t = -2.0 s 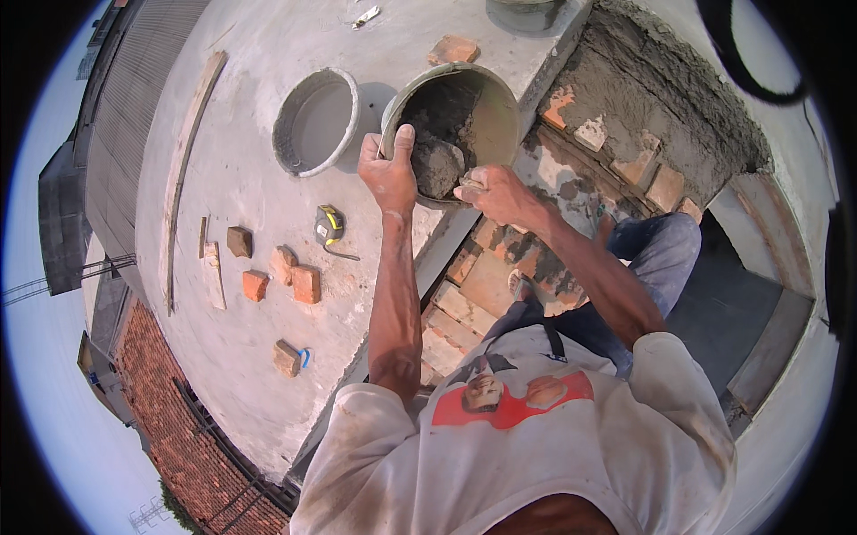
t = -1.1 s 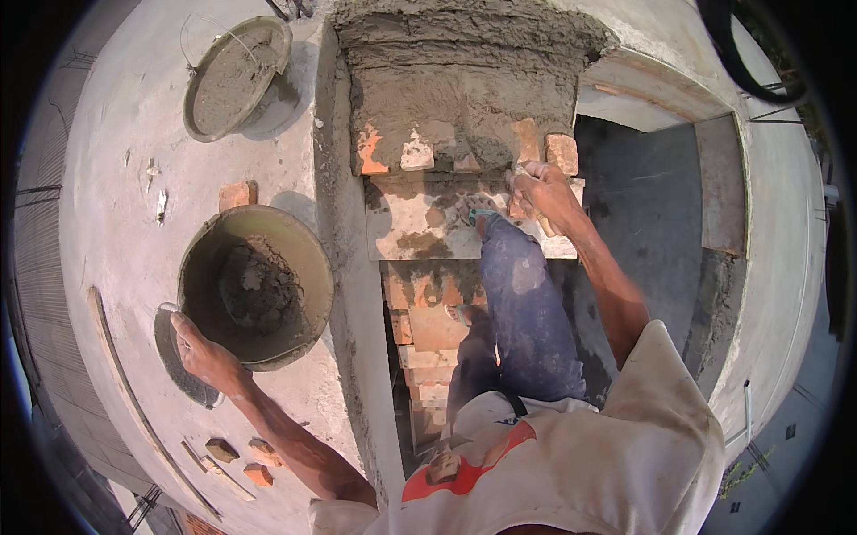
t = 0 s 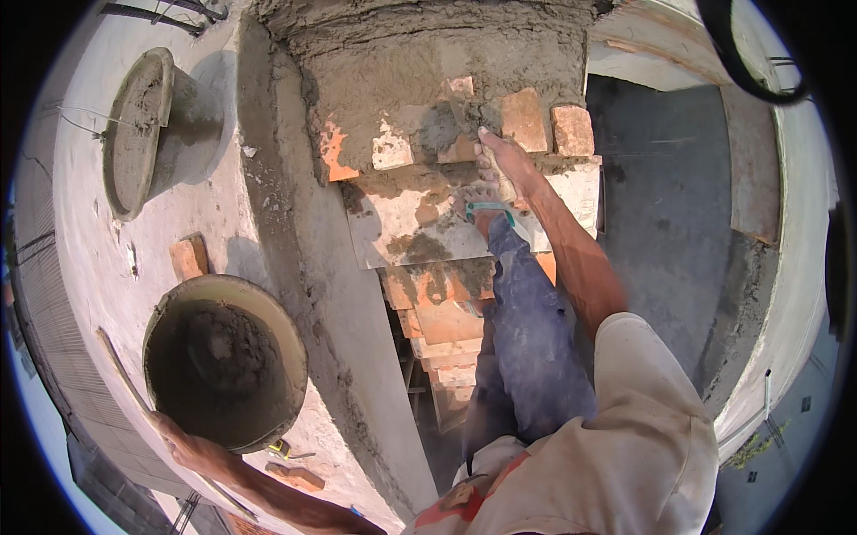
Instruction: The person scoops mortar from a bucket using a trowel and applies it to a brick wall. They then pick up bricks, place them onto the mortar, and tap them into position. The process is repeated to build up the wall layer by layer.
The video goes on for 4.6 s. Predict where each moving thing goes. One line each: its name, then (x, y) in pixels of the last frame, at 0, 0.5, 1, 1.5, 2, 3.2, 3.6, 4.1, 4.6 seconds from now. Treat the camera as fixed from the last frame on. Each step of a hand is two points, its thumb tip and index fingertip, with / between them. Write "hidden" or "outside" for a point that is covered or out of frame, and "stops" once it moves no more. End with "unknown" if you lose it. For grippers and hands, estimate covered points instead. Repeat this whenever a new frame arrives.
green mortar bucket: (225, 364) (224, 370) (223, 373) (218, 368) (228, 395) (238, 407) (213, 388) (214, 367) (227, 364)
steel trowel with wooden handle: (483, 131) (502, 130) (533, 133) (508, 130) (239, 292) (289, 369) (257, 397) (414, 209) (538, 104)
left hand: (156, 420)/(157, 410) (155, 423)/(159, 415) (158, 430)/(162, 423) (152, 413)/(167, 394) (175, 409)/(206, 413) (207, 435)/(232, 428) (181, 433)/(198, 417) (158, 419)/(174, 396) (168, 430)/(170, 419)
right hand: (489, 130)/(483, 152) (511, 148)/(514, 166) (531, 148)/(539, 160) (529, 164)/(541, 155) (272, 292)/(265, 276) (313, 381)/(316, 355) (275, 411)/(293, 389) (417, 232)/(440, 237) (535, 124)/(549, 124)

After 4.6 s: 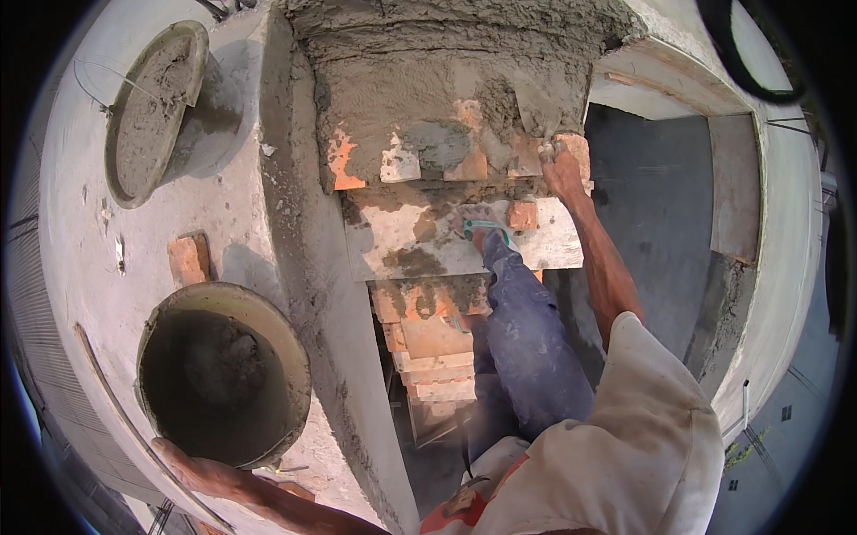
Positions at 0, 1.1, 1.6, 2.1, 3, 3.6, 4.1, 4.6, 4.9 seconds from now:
green mortar bucket: (224, 374) (210, 402) (220, 373) (230, 412) (247, 421) (261, 433) outside (372, 391) (383, 345)
steel trowel with wooden handle: (541, 131) (423, 114) (523, 139) (255, 327) (242, 328) (274, 341) (343, 439) (411, 442) (479, 388)
left hand: (161, 445)/(160, 433) (147, 437)/(155, 422) (157, 441)/(171, 417) (167, 433)/(191, 425) (186, 428)/(207, 418) (215, 441)/(235, 440) outside (273, 435)/(289, 411) (297, 392)/(311, 361)
right hand: (537, 150)/(549, 150) (448, 128)/(452, 136) (534, 144)/(539, 156) (289, 349)/(280, 329) (297, 357)/(295, 346) (323, 355)/(321, 341) (379, 454)/(404, 428) (430, 458)/(451, 449) (499, 403)/(492, 397)

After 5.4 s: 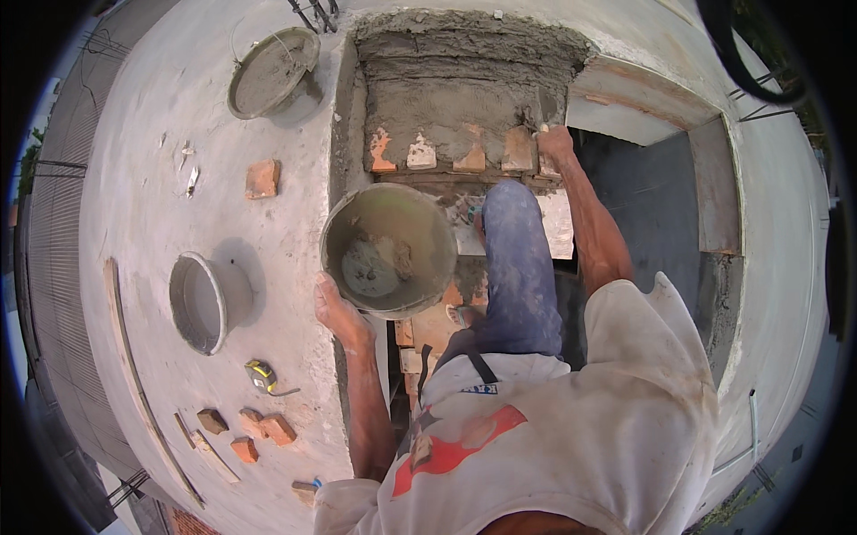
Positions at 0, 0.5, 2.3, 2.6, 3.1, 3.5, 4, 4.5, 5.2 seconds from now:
green mortar bucket: (388, 250) (351, 233) (277, 250) (223, 232) (391, 316) (417, 361) (459, 377) (450, 379) (426, 374)
steel trowel with wooden handle: (546, 114) (452, 272) (539, 109) (526, 174) (515, 159) (456, 168) hidden hidden hidden
left hand: (320, 277)/(334, 262) (277, 249)/(301, 269) (246, 298)/(262, 288) (205, 289)/(223, 280) (353, 342)/(368, 339) (435, 378)/(439, 381) (478, 369)/(478, 366) (460, 372)/(460, 368) (443, 369)/(447, 364)
right hand: (537, 135)/(542, 129) (479, 267)/(465, 245) (534, 151)/(539, 150) (521, 213)/(526, 216) (517, 188)/(523, 191) (475, 188)/(486, 190) (441, 145)/(455, 143) (424, 126)/(440, 130) (420, 125)/(437, 129)

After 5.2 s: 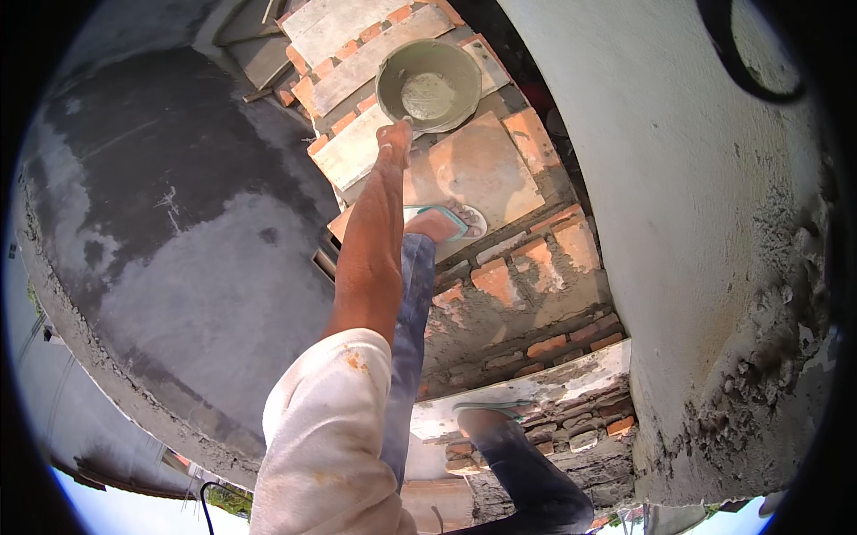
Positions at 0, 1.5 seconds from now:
left hand: (405, 121)/(403, 125) (701, 452)/(724, 438)

